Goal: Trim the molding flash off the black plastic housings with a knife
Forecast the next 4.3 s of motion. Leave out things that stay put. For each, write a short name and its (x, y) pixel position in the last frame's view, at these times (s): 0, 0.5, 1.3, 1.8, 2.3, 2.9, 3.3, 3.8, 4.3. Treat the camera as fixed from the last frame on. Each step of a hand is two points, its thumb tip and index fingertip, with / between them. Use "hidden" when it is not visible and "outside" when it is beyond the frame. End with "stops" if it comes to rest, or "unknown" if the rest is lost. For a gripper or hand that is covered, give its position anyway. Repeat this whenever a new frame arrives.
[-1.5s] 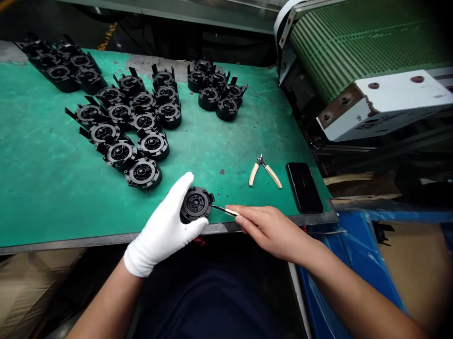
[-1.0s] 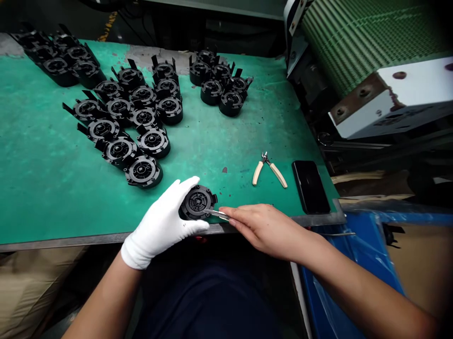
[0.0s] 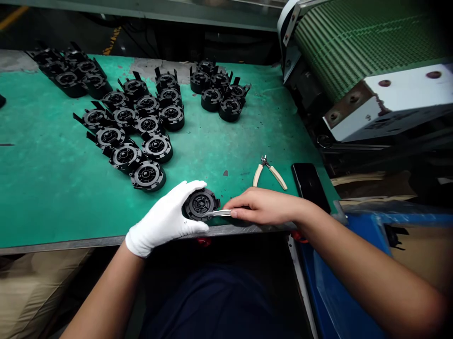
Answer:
black round plastic housing: (201, 205) (199, 211) (189, 213) (193, 209) (194, 210) (198, 223) (197, 239) stops
small trimming knife: (224, 213) (209, 259) (252, 212) (221, 217) (224, 216) (230, 224) (230, 241) (210, 243) (208, 239)
left hand: (211, 229)/(204, 185) (213, 221)/(191, 192) (181, 214)/(176, 187) (207, 218)/(185, 187) (209, 218)/(186, 188) (201, 217)/(184, 185) (181, 234)/(184, 214) (192, 236)/(192, 220) (194, 240)/(194, 224)
right hand: (234, 214)/(228, 220) (211, 262)/(196, 273) (251, 218)/(242, 215) (229, 222)/(221, 212) (235, 215)/(226, 207) (220, 247)/(216, 209) (211, 255)/(208, 235) (219, 244)/(216, 265) (214, 240)/(220, 259)

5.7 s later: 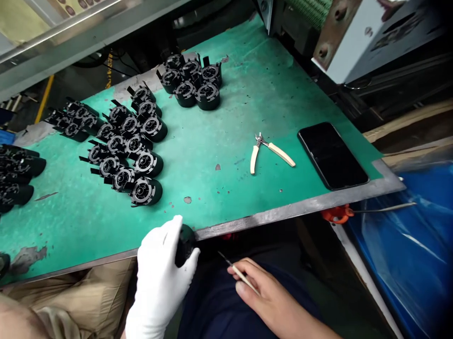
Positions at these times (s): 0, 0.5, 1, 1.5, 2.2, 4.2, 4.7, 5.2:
black round plastic housing: (184, 245) (187, 252) (190, 262) (190, 264) (188, 264) hidden hidden (86, 178)
small trimming knife: (238, 272) (217, 246) (210, 248) (212, 244) (212, 247) hidden hidden (234, 158)
left hand: (193, 249)/(177, 220) (200, 246)/(186, 229) (200, 246)/(190, 239) (200, 248)/(191, 244) (201, 249)/(195, 250) unknown
right hand: (238, 278)/(232, 278) (224, 248)/(219, 265) (214, 252)/(202, 247) (214, 245)/(203, 249) (214, 247)/(203, 250) unknown

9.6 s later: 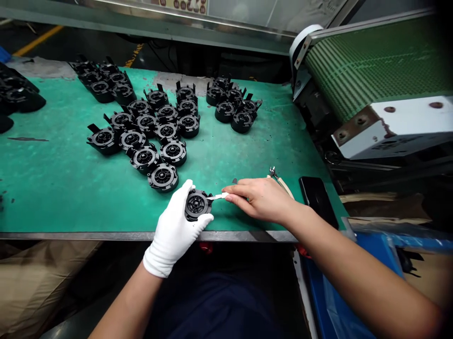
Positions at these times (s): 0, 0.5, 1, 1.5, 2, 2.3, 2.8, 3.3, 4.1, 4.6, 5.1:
black round plastic housing: (197, 205) (192, 204) (190, 210) (191, 209) (190, 214) (203, 215) (208, 213) stops
small trimming knife: (222, 196) (222, 199) (266, 177) (221, 206) (263, 183) (239, 211) (230, 219) (226, 218) stops
left hand: (208, 213)/(189, 181) (202, 216)/(193, 182) (198, 223)/(195, 187) (200, 220)/(195, 186) (195, 225)/(194, 189) (205, 229)/(203, 193) (223, 227)/(204, 189) (223, 227)/(205, 191) (222, 226)/(205, 192) stops
right hand: (228, 196)/(223, 193) (227, 201)/(224, 195) (264, 182)/(260, 178) (226, 209)/(223, 202) (272, 188)/(263, 185) (245, 217)/(234, 209) (239, 225)/(228, 213) (234, 224)/(226, 211) (233, 227)/(227, 213) stops

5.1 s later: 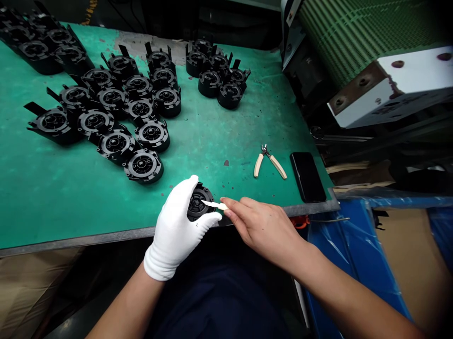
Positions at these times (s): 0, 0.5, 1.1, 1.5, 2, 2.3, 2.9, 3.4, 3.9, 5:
small trimming knife: (221, 206) (221, 207) (222, 204) (218, 199) (221, 196) (219, 203) (219, 192) (232, 191) (233, 193) (217, 211)
left hand: (216, 213)/(195, 178) (218, 213)/(195, 179) (218, 221)/(185, 168) (220, 212)/(192, 175) (220, 213)/(193, 177) (219, 212)/(193, 177) (217, 211)/(192, 178) (216, 213)/(208, 213) (220, 211)/(186, 177) (222, 214)/(191, 177)
right hand: (229, 213)/(222, 200) (227, 216)/(222, 202) (230, 207)/(221, 203) (225, 203)/(224, 202) (227, 200)/(226, 197) (226, 206)/(227, 206) (223, 197)/(224, 198) (239, 195)/(236, 208) (229, 200)/(218, 197) (225, 219)/(215, 216)

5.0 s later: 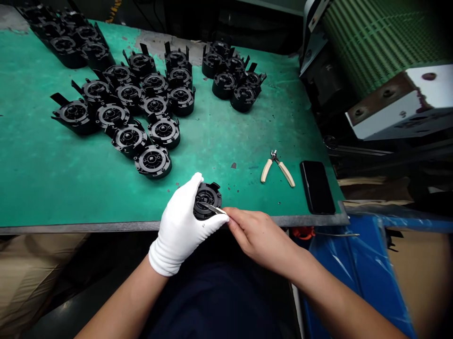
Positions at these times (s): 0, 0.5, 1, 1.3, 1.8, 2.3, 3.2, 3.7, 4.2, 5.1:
small trimming knife: (221, 212) (226, 204) (230, 202) (228, 198) (227, 214) (227, 214) (236, 199) (235, 213) (235, 214) (229, 199)
right hand: (229, 221)/(218, 217) (235, 212)/(228, 211) (241, 208)/(227, 202) (240, 199)/(229, 192) (239, 220)/(229, 217) (237, 220)/(225, 212) (246, 205)/(234, 196) (246, 219)/(231, 213) (244, 221)/(231, 217) (239, 207)/(229, 197)

